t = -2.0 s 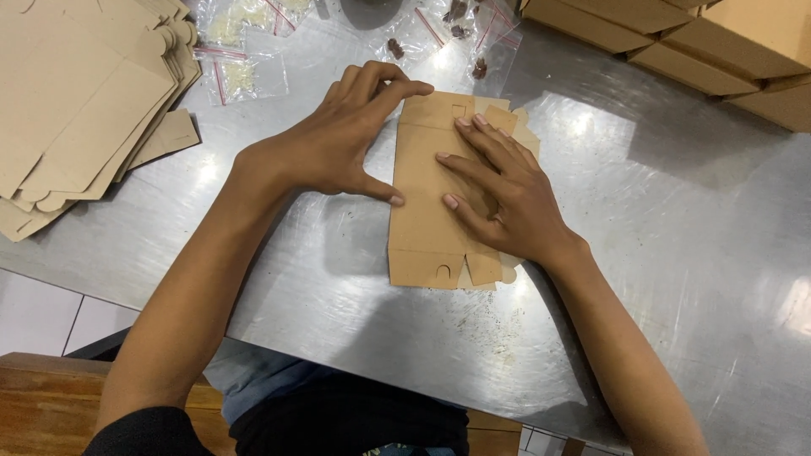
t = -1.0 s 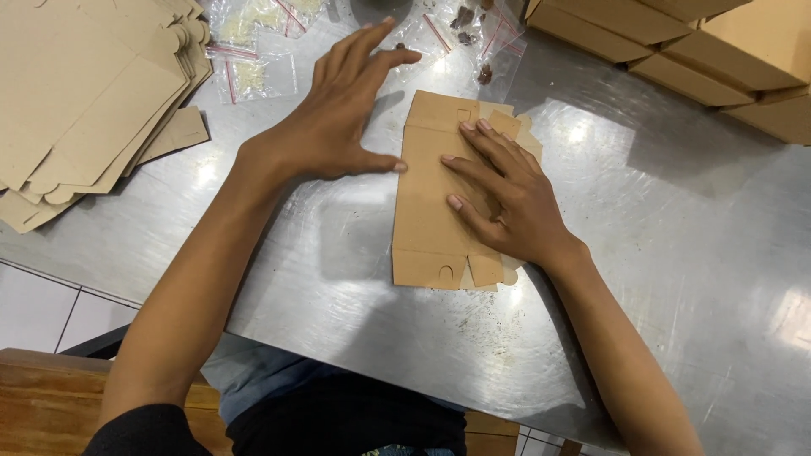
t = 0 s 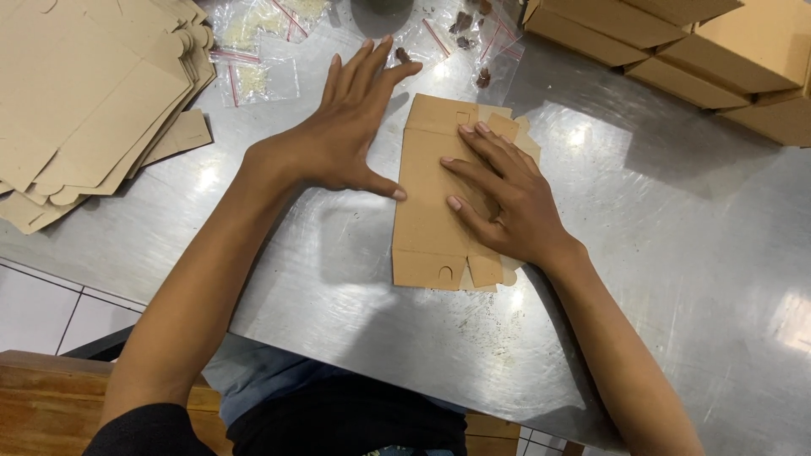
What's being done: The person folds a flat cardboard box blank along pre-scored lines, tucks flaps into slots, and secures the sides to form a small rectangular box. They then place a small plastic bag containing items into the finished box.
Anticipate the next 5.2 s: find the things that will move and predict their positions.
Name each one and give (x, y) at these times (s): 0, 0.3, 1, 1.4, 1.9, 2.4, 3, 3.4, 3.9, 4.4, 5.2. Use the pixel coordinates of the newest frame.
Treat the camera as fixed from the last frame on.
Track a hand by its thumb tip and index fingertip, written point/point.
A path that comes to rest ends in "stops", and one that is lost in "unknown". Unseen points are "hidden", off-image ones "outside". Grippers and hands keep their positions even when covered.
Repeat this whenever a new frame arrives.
left hand: (405, 204)/(418, 69) (407, 236)/(431, 87) (410, 180)/(413, 57) (411, 126)/(399, 45) (412, 194)/(420, 68) (404, 244)/(432, 93) (407, 253)/(436, 99) (409, 186)/(410, 59) (487, 281)/(506, 170) (475, 295)/(496, 230) (372, 198)/(380, 210)
right hand: (451, 198)/(445, 160) (451, 198)/(445, 160) (451, 195)/(445, 160) (452, 196)/(446, 161) (452, 197)/(447, 162) (452, 197)/(446, 160) (452, 197)/(446, 160) (475, 180)/(470, 149) (552, 140)/(544, 120) (547, 142)/(538, 122) (535, 150)/(529, 127)

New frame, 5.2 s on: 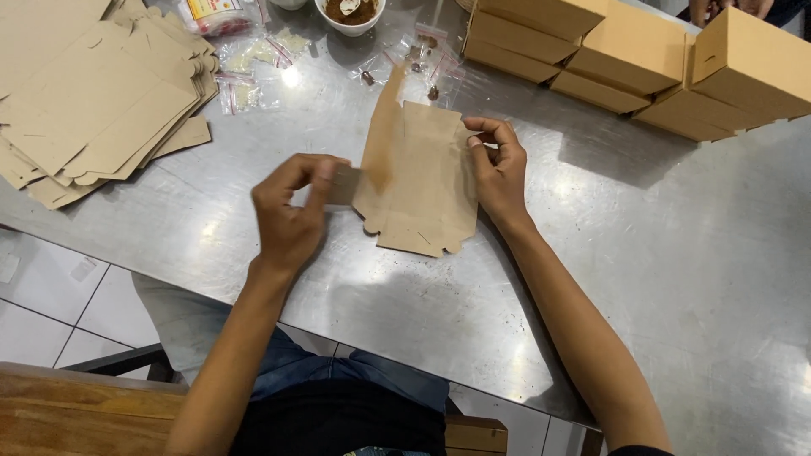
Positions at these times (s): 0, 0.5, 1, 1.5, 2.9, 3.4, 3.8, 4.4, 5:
brown cardboard box blank: (405, 171) (337, 153) (316, 157) (316, 157) (369, 110) (381, 104) (362, 106) (357, 112) (355, 113)
left hand: (330, 160)/(339, 176) (228, 181)/(253, 193) (201, 174)/(189, 170) (373, 274)/(369, 223) (407, 141)/(411, 142) (404, 142)/(411, 141) (410, 150)/(417, 151) (411, 149)/(418, 153) (415, 157)/(423, 161)
right hand: (474, 141)/(467, 123) (446, 163)/(434, 147) (449, 155)/(450, 137) (451, 156)/(448, 138) (448, 145)/(438, 141) (472, 128)/(478, 127) (445, 156)/(458, 147) (437, 159)/(441, 155) (437, 160)/(444, 160)

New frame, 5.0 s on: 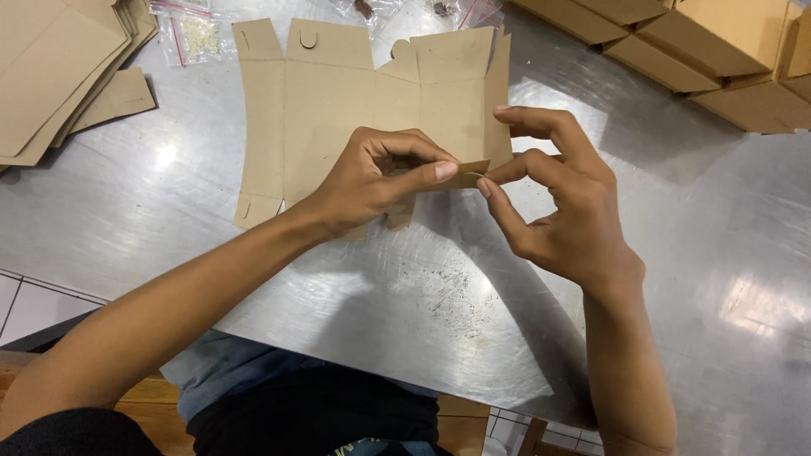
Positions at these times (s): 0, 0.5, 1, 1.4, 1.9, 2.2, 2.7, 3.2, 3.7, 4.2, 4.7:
brown cardboard box blank: (378, 111) (381, 114) (371, 112) (371, 115) (373, 117) (395, 136) (410, 129) (343, 125) (369, 101) (364, 118) (373, 112)
left hand: (452, 171)/(459, 173) (453, 174)/(458, 180) (454, 173)/(463, 168) (451, 177)/(460, 170) (455, 190)/(454, 183) (462, 238)/(461, 236) (459, 240)/(464, 224) (432, 172)/(434, 167) (433, 158)/(442, 132) (446, 189)/(429, 160) (453, 186)/(461, 144)
right hand: (482, 179)/(492, 182) (484, 175)/(499, 181) (473, 168)/(482, 167) (479, 170)/(483, 158) (513, 145)/(513, 116) (536, 109)/(539, 82) (561, 118)/(602, 56) (475, 216)/(481, 217) (507, 212)/(496, 176) (487, 190)/(501, 185) (484, 175)/(497, 167)

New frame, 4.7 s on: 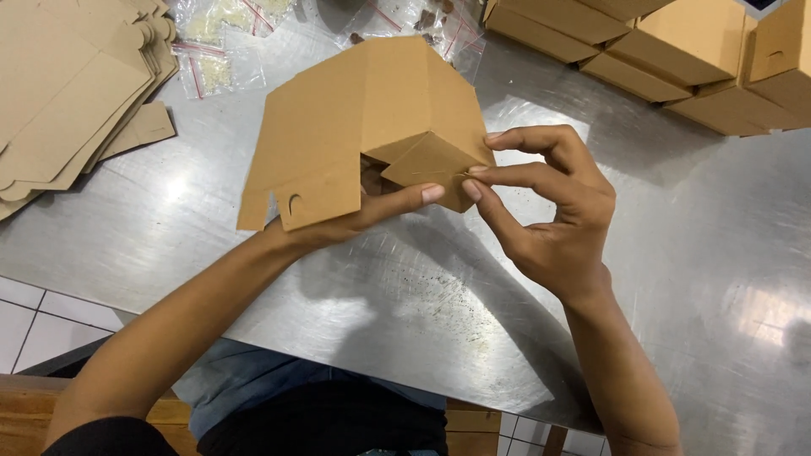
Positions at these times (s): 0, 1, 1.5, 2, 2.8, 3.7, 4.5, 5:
brown cardboard box blank: (365, 127) (371, 116) (380, 117) (422, 97) (410, 123) (419, 130) (419, 130) (414, 122)
left hand: (438, 189)/(447, 154) (438, 184)/(444, 156) (434, 191)/(445, 143) (451, 260)/(461, 188) (414, 150)/(420, 146) (426, 176)/(422, 164) (430, 189)/(425, 183) (430, 186)/(425, 149)
right hand: (467, 179)/(478, 171) (431, 203)/(466, 124) (452, 179)/(471, 109) (490, 180)/(505, 182) (477, 182)/(475, 163) (463, 184)/(471, 188) (460, 183)/(471, 185) (509, 152)/(500, 130)

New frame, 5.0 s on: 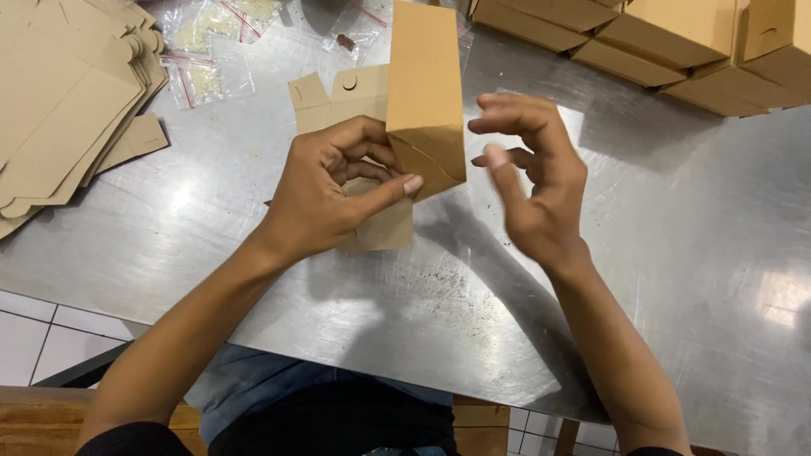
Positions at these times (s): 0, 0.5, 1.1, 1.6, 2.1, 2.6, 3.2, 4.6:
brown cardboard box blank: (399, 120) (421, 108) (425, 150) (376, 110) (362, 137) (369, 137) (369, 140) (354, 156)
left hand: (419, 184)/(412, 147) (419, 202)/(469, 210) (412, 204)/(425, 173) (395, 150)/(395, 151) (419, 175)/(419, 161) (424, 169)/(421, 151) (424, 178)/(420, 150) (392, 186)/(417, 171)
right hand: (495, 145)/(485, 124) (498, 170)/(510, 80) (444, 202)/(510, 100) (444, 214)/(465, 129) (448, 176)/(458, 174) (473, 154)/(486, 150) (462, 165)/(475, 167) (391, 237)/(454, 138)

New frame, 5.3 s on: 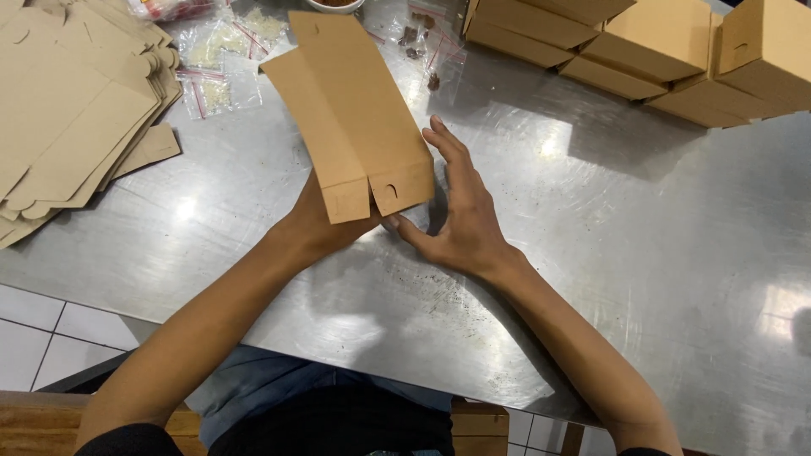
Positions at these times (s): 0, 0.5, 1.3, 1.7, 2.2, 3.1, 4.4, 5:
brown cardboard box blank: (355, 124) (358, 116) (369, 103) (362, 105) (351, 113) (355, 119) (357, 121) (363, 120)
left hand: (405, 199)/(403, 179) (433, 224)/(418, 180) (400, 152)/(409, 148) (399, 153)/(405, 135) (421, 172)/(417, 170) (425, 181)/(422, 173) (414, 178)/(410, 169) (424, 184)/(417, 169)
right hand: (389, 215)/(423, 131) (429, 185)/(427, 178) (452, 163)/(451, 159) (465, 151)/(463, 145) (447, 162)/(440, 157) (448, 162)/(441, 161) (428, 177)/(425, 163) (413, 188)/(443, 149)

